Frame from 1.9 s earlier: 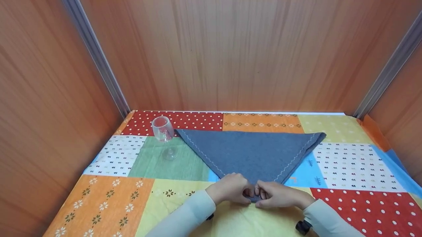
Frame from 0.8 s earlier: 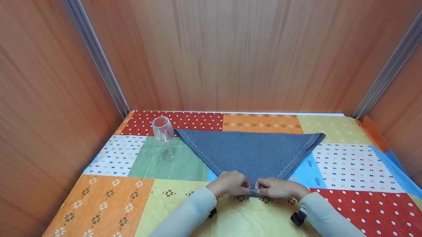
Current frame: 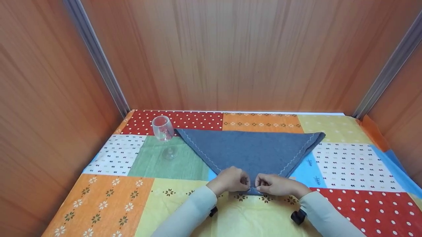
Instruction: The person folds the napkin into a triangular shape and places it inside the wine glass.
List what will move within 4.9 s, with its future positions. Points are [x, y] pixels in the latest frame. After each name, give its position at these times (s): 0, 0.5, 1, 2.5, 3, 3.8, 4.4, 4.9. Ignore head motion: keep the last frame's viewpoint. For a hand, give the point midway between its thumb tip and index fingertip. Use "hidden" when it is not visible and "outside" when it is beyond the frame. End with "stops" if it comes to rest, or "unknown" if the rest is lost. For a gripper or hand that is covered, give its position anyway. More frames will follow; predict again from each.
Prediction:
left hand: [244, 188] [244, 191] [244, 193] [244, 187] [246, 184] [243, 180] [241, 181] [237, 180]

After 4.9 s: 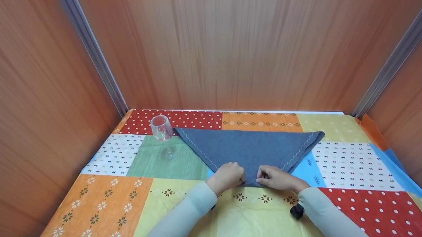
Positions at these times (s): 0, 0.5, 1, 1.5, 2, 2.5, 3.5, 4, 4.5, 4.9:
left hand: [236, 180] [236, 181] [239, 185] [238, 181] [238, 175] [236, 171] [235, 176] [234, 181] stops
right hand: [255, 181] [257, 183] [260, 185] [259, 180] [260, 175] [260, 172] [261, 176] [261, 181] stops

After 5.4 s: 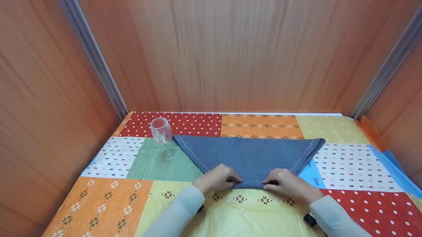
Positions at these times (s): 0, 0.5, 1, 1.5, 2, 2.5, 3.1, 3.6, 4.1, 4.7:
left hand: [236, 182] [237, 186] [236, 182] [235, 177] [235, 174] [233, 172] [233, 174] [232, 179] stops
right hand: [260, 186] [261, 187] [260, 184] [260, 179] [261, 176] [261, 174] [261, 175] [262, 180] stops

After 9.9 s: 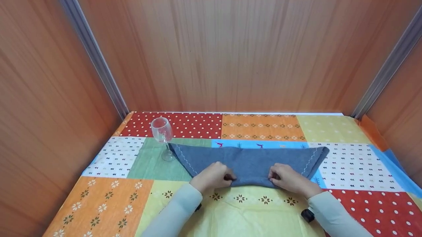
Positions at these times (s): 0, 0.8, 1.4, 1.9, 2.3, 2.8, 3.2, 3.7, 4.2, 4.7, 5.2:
left hand: [231, 181] [231, 183] [230, 179] [229, 173] [227, 170] [226, 170] [227, 170] [226, 174] [226, 180] stops
right hand: [267, 180] [267, 185] [266, 181] [266, 177] [266, 173] [266, 172] [267, 172] [267, 175] [268, 179] stops

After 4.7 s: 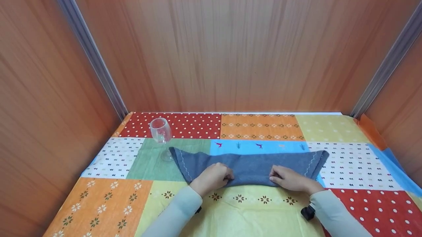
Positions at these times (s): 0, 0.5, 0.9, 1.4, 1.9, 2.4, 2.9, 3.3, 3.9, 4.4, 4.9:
left hand: [229, 179] [228, 180] [229, 181] [228, 182] [228, 176] [227, 171] [225, 168] [225, 168] [225, 174] stops
right hand: [267, 179] [266, 179] [267, 183] [268, 182] [268, 177] [267, 173] [267, 169] [267, 170] [269, 175] stops

